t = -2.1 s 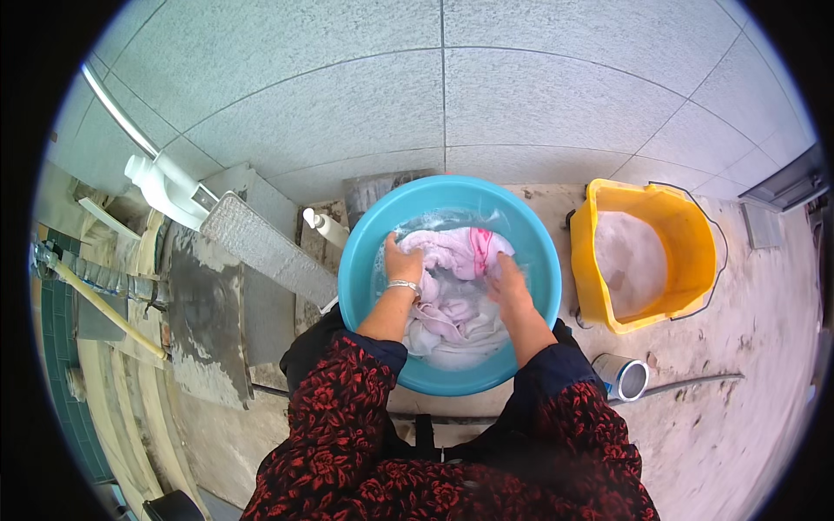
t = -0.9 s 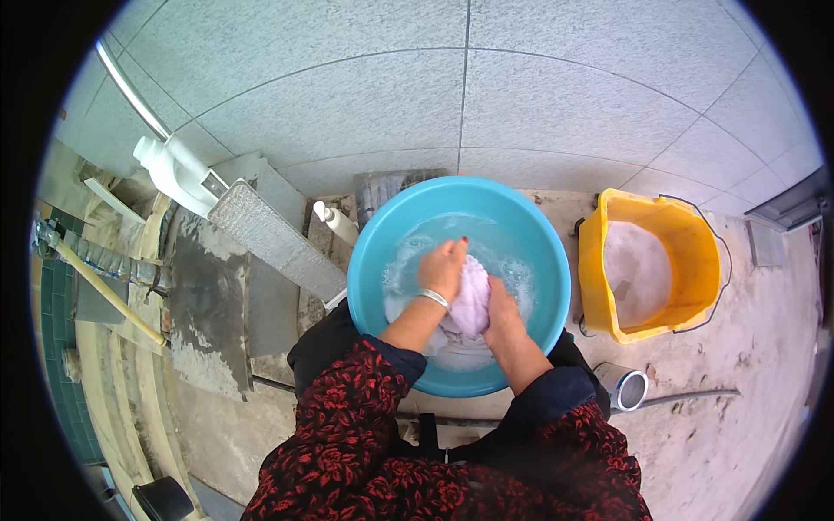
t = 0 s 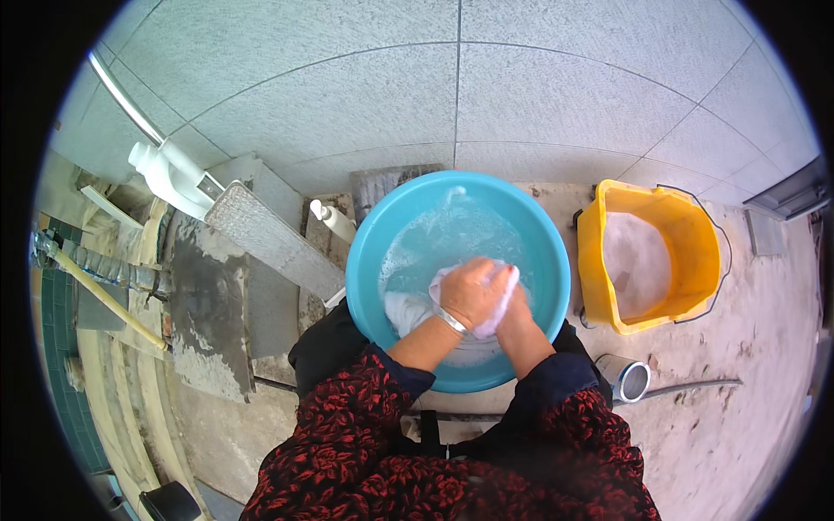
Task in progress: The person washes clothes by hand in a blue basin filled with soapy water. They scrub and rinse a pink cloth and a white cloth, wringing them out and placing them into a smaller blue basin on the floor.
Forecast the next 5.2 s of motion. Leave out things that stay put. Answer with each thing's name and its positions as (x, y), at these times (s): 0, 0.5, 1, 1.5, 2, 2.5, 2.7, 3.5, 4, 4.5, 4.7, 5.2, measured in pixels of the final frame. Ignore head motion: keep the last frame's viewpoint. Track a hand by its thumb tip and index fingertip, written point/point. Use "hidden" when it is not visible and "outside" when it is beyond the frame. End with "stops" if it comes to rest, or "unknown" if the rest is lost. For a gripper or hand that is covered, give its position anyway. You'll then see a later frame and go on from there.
pink towel: (487, 294) (464, 268) (485, 282) (490, 276) (463, 262) (467, 282) (463, 252) (468, 285) (465, 306) (525, 277) (509, 248) (485, 234)
left hand: (511, 273)/(495, 273) (449, 250)/(427, 229) (514, 274)/(504, 264) (509, 267)/(502, 260) (443, 252)/(423, 235) (465, 250)/(459, 256) (406, 209)/(420, 219) (481, 296)/(484, 290) (467, 261)/(474, 254) (473, 274)/(463, 288) (449, 274)/(455, 254) (423, 234)/(430, 221)
right hand: (501, 267)/(481, 263) (502, 248)/(498, 254) (503, 262)/(485, 255) (509, 255)/(494, 253) (495, 252)/(495, 253) (489, 248)/(473, 245) (525, 234)/(508, 224) (465, 329)/(474, 257) (467, 342)/(454, 323) (587, 274)/(559, 261) (593, 254)/(573, 246) (575, 245)/(555, 243)

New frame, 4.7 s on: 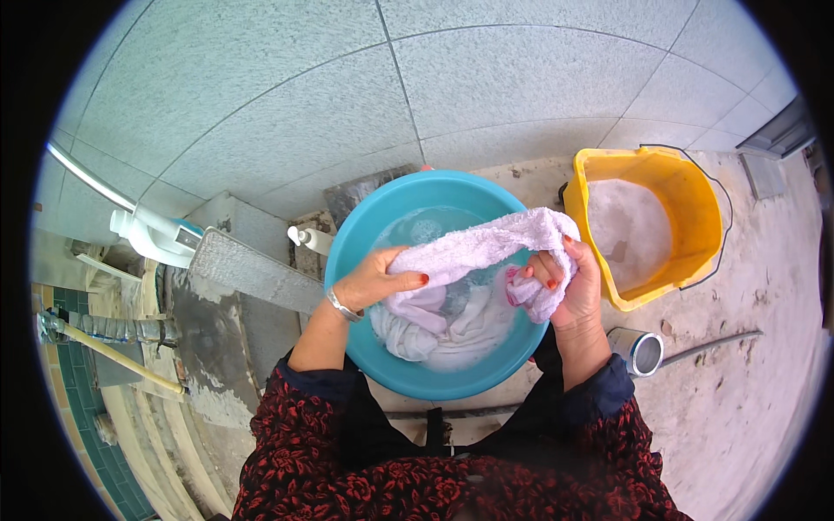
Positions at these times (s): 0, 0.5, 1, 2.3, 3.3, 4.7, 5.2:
pink towel: (480, 247) (450, 238) (450, 247) (449, 294) (443, 279) (446, 288) (455, 310)
left hand: (423, 282)/(429, 260) (386, 250)/(394, 233) (426, 261)/(408, 248) (429, 320)/(434, 311) (403, 281)/(395, 256) (413, 236)/(411, 243) (439, 332)/(424, 320)
right hand: (571, 240)/(548, 235) (550, 233)/(528, 235) (480, 253)/(490, 241) (476, 320)/(464, 309) (484, 283)/(477, 254) (465, 258)/(458, 253) (483, 322)/(481, 291)

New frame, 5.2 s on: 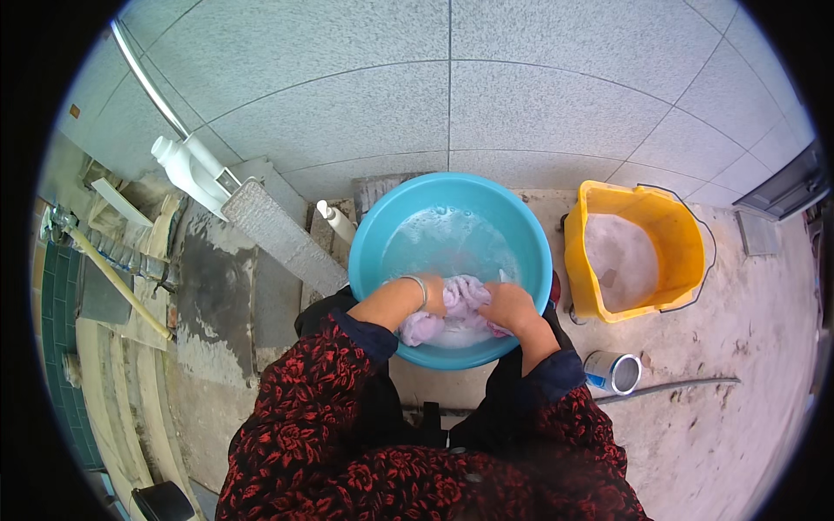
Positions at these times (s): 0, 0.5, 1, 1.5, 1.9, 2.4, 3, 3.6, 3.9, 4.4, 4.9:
pink towel: (460, 300) (454, 285) (459, 251) (493, 264) (452, 276) (487, 277) (491, 265) (461, 258) (482, 267) (462, 255) (464, 285)
left hand: (443, 316)/(429, 306) (450, 308)/(445, 301) (436, 259)/(429, 243) (511, 282)/(509, 278) (437, 234)/(432, 233) (490, 271)/(490, 263) (514, 277)/(505, 278) (441, 253)/(434, 240) (514, 285)/(505, 282) (427, 237)/(419, 229) (451, 301)/(448, 269)
right hand: (484, 312)/(485, 286) (465, 311)/(467, 301) (489, 268)/(488, 252) (505, 244)/(483, 249) (474, 253)/(465, 257) (501, 243)/(480, 249) (511, 248)/(490, 246) (477, 269)/(496, 248) (506, 246)/(485, 248) (487, 249)/(503, 237) (468, 305)/(478, 277)

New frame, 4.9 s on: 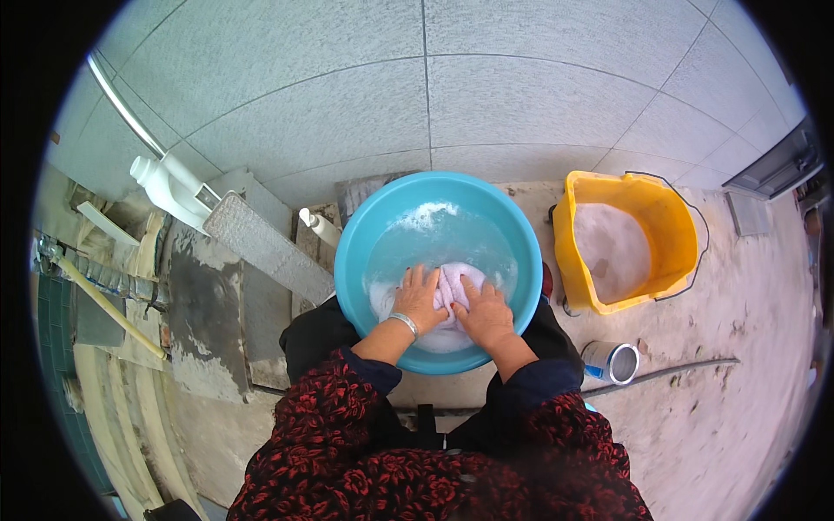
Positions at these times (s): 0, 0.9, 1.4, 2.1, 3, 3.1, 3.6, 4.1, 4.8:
pink towel: (453, 287) (449, 277) (448, 282) (446, 266) (458, 263) (454, 255) (434, 266) (462, 268) (433, 229)
left hand: (441, 303)/(436, 271) (431, 256)/(429, 253) (438, 299)/(441, 268) (452, 265)/(438, 250) (419, 274)/(420, 237) (416, 266)/(414, 231) (412, 271)/(415, 256) (435, 309)/(435, 241) (403, 195)/(416, 174)
right hand: (459, 306)/(468, 277) (465, 247)/(468, 251) (461, 289)/(474, 259) (454, 265)/(466, 254) (435, 304)/(444, 281) (435, 302)/(444, 277) (443, 283)/(460, 256) (465, 287)/(476, 263) (478, 254)/(498, 218)

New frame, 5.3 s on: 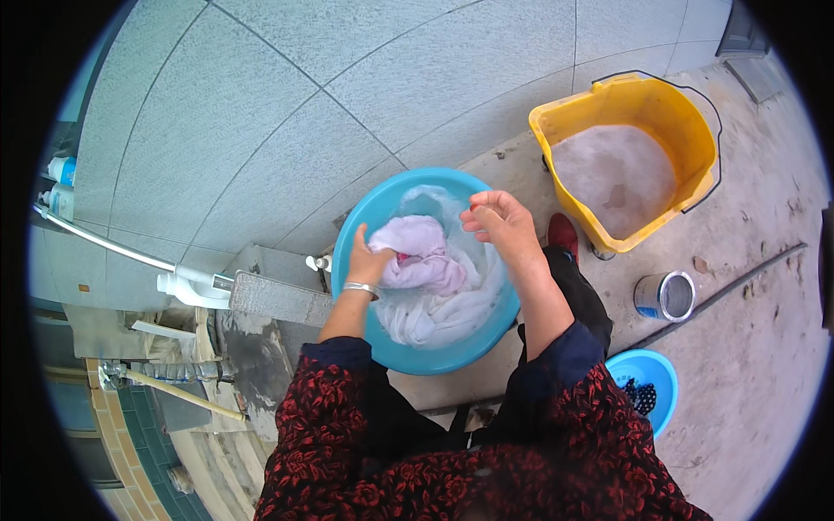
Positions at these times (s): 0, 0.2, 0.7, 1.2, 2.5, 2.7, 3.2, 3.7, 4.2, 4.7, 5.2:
pink towel: (414, 253) (431, 251) (424, 249) (359, 242) (403, 260) (427, 252) (433, 245) (379, 243) (432, 254) (421, 272) (429, 243)
left hand: (390, 249)/(372, 222) (414, 271)/(402, 238) (399, 265)/(399, 243) (286, 242)/(290, 208) (359, 244)/(366, 237) (396, 267)/(377, 247) (412, 275)/(402, 254) (315, 227)/(333, 210) (450, 277)/(434, 243) (390, 234)/(402, 242) (411, 277)/(393, 248)
right hand: (481, 206)/(477, 201) (484, 201)/(479, 198) (472, 212)/(467, 211) (440, 225)/(419, 242) (432, 238)/(444, 229) (452, 261)/(455, 225) (457, 279)/(442, 257) (458, 225)/(440, 234) (450, 230)/(422, 232) (440, 239)/(421, 245) (455, 262)/(462, 219)

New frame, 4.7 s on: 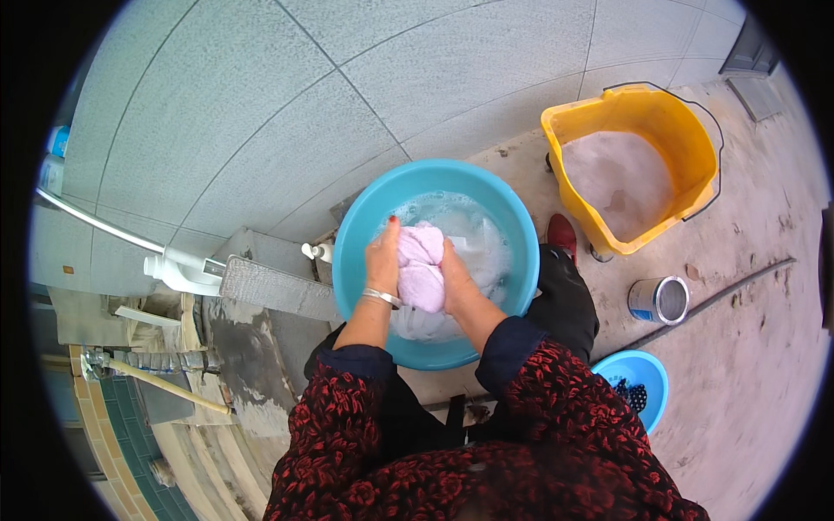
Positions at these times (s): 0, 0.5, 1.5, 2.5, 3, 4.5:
pink towel: (420, 266) (425, 237) (398, 230) (379, 221) (432, 241) (382, 202)
white cloth: (430, 322) (430, 322) (429, 312) (443, 314) (443, 314) (450, 314)
left hand: (391, 225)/(401, 234) (406, 272)/(388, 241) (378, 220)/(374, 189) (331, 222)/(331, 205) (450, 262)/(426, 226) (339, 179)/(338, 156)
right hand: (439, 233)/(418, 238) (452, 256)/(461, 213) (462, 310)/(461, 303) (454, 213)/(440, 228) (450, 218)/(422, 217) (486, 228)/(483, 220)

